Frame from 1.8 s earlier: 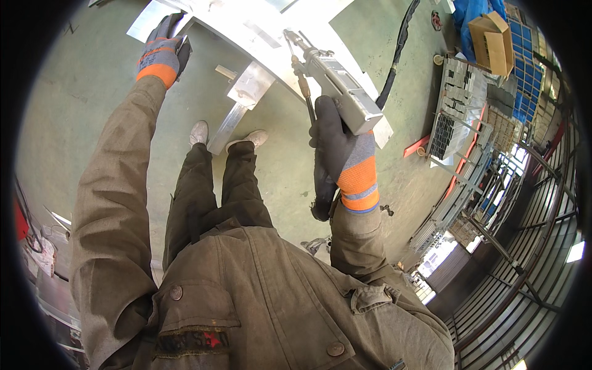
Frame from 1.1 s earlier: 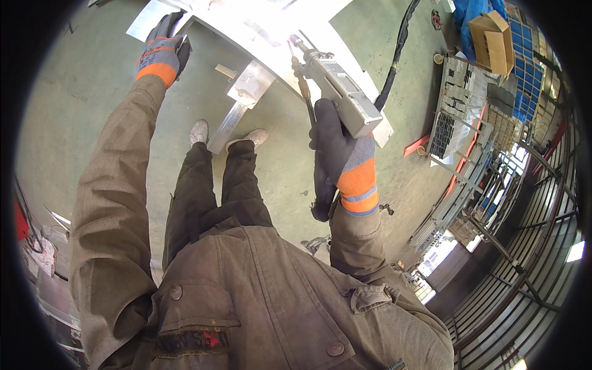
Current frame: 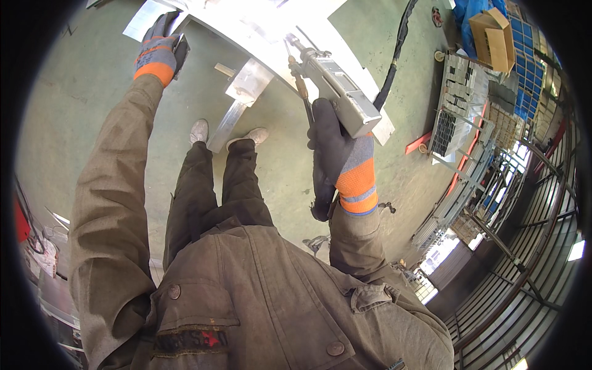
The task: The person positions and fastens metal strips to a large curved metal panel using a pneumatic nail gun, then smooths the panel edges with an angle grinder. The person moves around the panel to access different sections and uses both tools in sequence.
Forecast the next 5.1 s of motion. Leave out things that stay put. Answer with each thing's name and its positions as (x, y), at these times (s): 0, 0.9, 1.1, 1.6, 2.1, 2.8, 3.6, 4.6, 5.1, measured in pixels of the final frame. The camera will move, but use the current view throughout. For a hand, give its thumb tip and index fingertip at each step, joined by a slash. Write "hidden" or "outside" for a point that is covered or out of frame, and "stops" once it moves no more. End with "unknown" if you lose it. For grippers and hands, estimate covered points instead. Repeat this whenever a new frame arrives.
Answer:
silver welding gun with black cable: (339, 92) (337, 103) (337, 107) (311, 163) (352, 170) (360, 162) (342, 62) (316, 5) (342, 2)
small square metal plate with holes: (181, 50) (181, 53) (184, 54) (196, 66) (250, 137) (238, 94) (236, 44) hidden hidden
left hand: (177, 41)/(177, 32) (176, 39)/(174, 27) (175, 40)/(174, 30) (173, 68)/(163, 61) (222, 116)/(217, 116) (217, 80)/(205, 73) (152, 11)/outside (138, 90)/(141, 95) (135, 111)/(139, 115)
right hand: (318, 105)/(316, 113) (319, 116)/(319, 119) (319, 122)/(320, 120) (310, 189)/(325, 165) (344, 193)/(350, 171) (351, 184)/(357, 167) (315, 80)/(337, 66) (302, 36)/(309, 32) (318, 39)/(338, 25)

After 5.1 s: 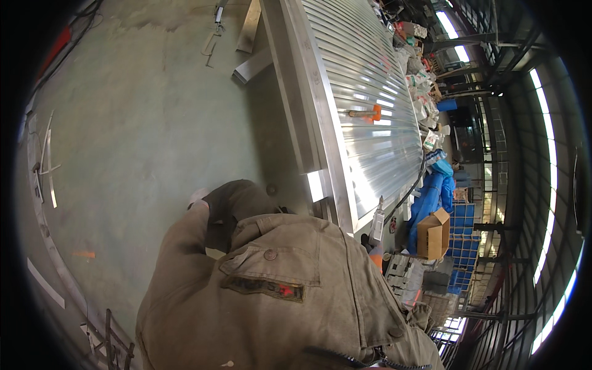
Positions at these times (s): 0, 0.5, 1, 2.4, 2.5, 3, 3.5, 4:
silver welding gun with black cable: (377, 225) (375, 227) (364, 220) (210, 188) (205, 187) (205, 180) stops
orange-headed mallet: (367, 114) (367, 114) (367, 114) (367, 114) (367, 114) (373, 115) (370, 85) (358, 66)
left hand: (213, 196)/(207, 200) (201, 177)/(197, 181) (222, 165)/(222, 168) (242, 206)/(246, 204) (237, 205)/(242, 202) (233, 199)/(240, 196) (232, 197)/(239, 195) (243, 214)/(244, 208)
right hand: (364, 237)/(370, 233) (358, 241)/(371, 233) (347, 231)/(364, 215) (345, 120)/(347, 122) (365, 113)/(369, 121) (372, 111)/(371, 115) (367, 94)/(371, 103) (359, 80)/(361, 85)

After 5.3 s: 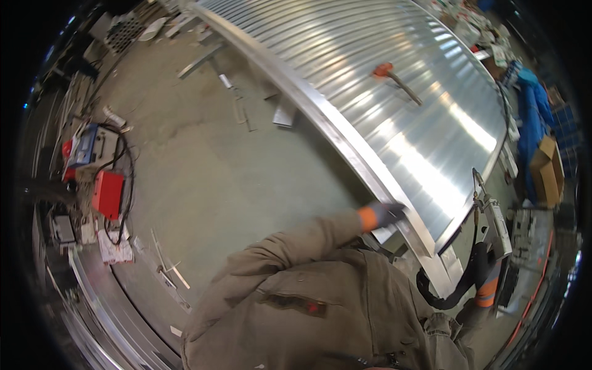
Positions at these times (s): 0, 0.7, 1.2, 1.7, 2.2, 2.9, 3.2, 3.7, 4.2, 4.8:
silver welding gun with black cable: (496, 225) (466, 278) (448, 308) (474, 298) (499, 279) (383, 45) (350, 53) (340, 69) (355, 65) (385, 89)
left hand: (395, 218)/(401, 209) (293, 93)/(289, 101) (298, 84)/(292, 91) (299, 93)/(293, 98) (301, 109)/(291, 108) (306, 127)/(299, 121) (299, 133)/(292, 132) (291, 136)/(283, 136) (289, 135)/(282, 134) (284, 130)/(278, 130)
right hand: (481, 248)/(483, 241) (458, 291)/(462, 281) (442, 315)/(452, 310) (468, 308)/(478, 299) (493, 293)/(502, 281) (386, 50)/(379, 51) (354, 58)/(348, 65) (344, 72)/(336, 80) (361, 69)/(354, 79) (395, 99)/(386, 103)

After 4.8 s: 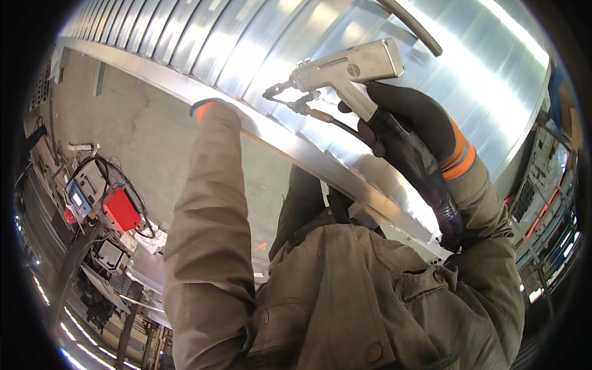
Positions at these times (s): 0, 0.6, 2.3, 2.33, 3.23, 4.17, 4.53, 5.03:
silver welding gun with black cable: (347, 68) (432, 147) (354, 84) (354, 80) (361, 90) stops
left hand: (222, 108)/(215, 107) (203, 101)/(198, 98) (216, 85)/(215, 87) (217, 83)/(215, 86) (225, 72)/(233, 77) (146, 51)/(130, 65) (149, 55)/(135, 71) (150, 62)/(133, 67)
right hand: (375, 103)/(352, 103) (441, 175)/(417, 162) (347, 119)/(348, 104) (349, 115)/(349, 101) (329, 138)/(338, 126) (342, 160)/(357, 154) (316, 150)/(332, 161) (336, 173)/(339, 178)

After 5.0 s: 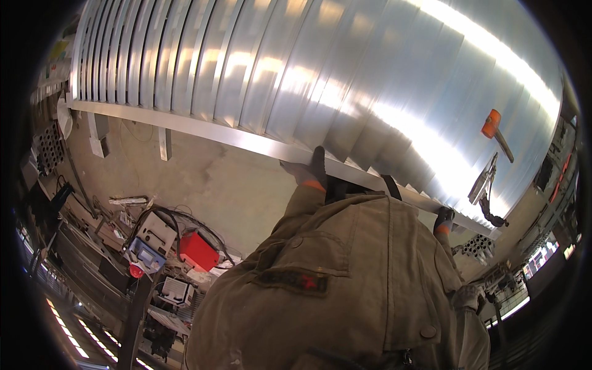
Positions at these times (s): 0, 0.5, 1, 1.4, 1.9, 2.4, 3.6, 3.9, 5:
silver welding gun with black cable: (481, 184) (481, 184) (481, 184) (481, 184) (481, 184) (481, 184) (481, 168) (463, 137) (521, 250)
left hand: (318, 148)/(282, 148) (319, 144)/(283, 148) (315, 131)/(274, 139) (302, 119)/(270, 120) (430, 220)/(439, 215) (466, 225)/(475, 215) (474, 163)/(461, 155) (459, 137)/(439, 124) (510, 140)/(493, 130)
right hand: (444, 207)/(444, 208) (443, 206)/(443, 205) (438, 195)/(449, 196) (435, 204)/(442, 196) (379, 243)/(382, 239) (395, 264)/(392, 262) (469, 248)/(470, 245) (483, 246)/(486, 240) (507, 245)/(516, 241)

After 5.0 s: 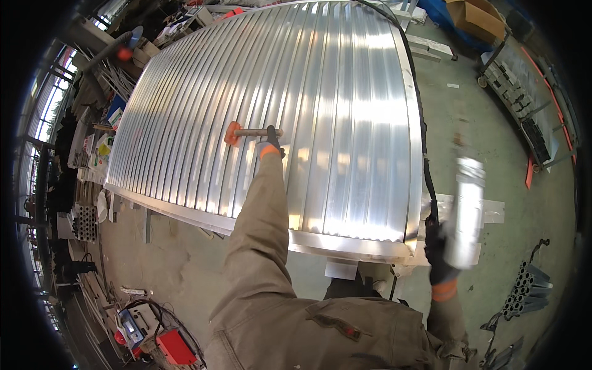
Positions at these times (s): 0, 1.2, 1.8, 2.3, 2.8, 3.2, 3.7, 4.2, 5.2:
silver welding gun with black cable: (465, 215) (556, 282) (546, 312) hidden hidden hidden hidden (566, 180) (544, 163)
orange-headed mallet: (250, 133) (311, 209) (474, 274) (465, 290) (472, 280) (489, 247) (441, 223) (419, 220) (445, 226)
left hand: (272, 126)/(275, 137) (319, 240)/(318, 244) (460, 299)/(453, 293) (453, 311)/(447, 307) (466, 296)/(459, 294) (488, 266)/(481, 265) (453, 222)/(447, 225) (443, 230)/(438, 228) (448, 241)/(432, 243)
right hand: (424, 236)/(440, 212) (541, 276)/(542, 258) (542, 297)/(539, 296) unknown

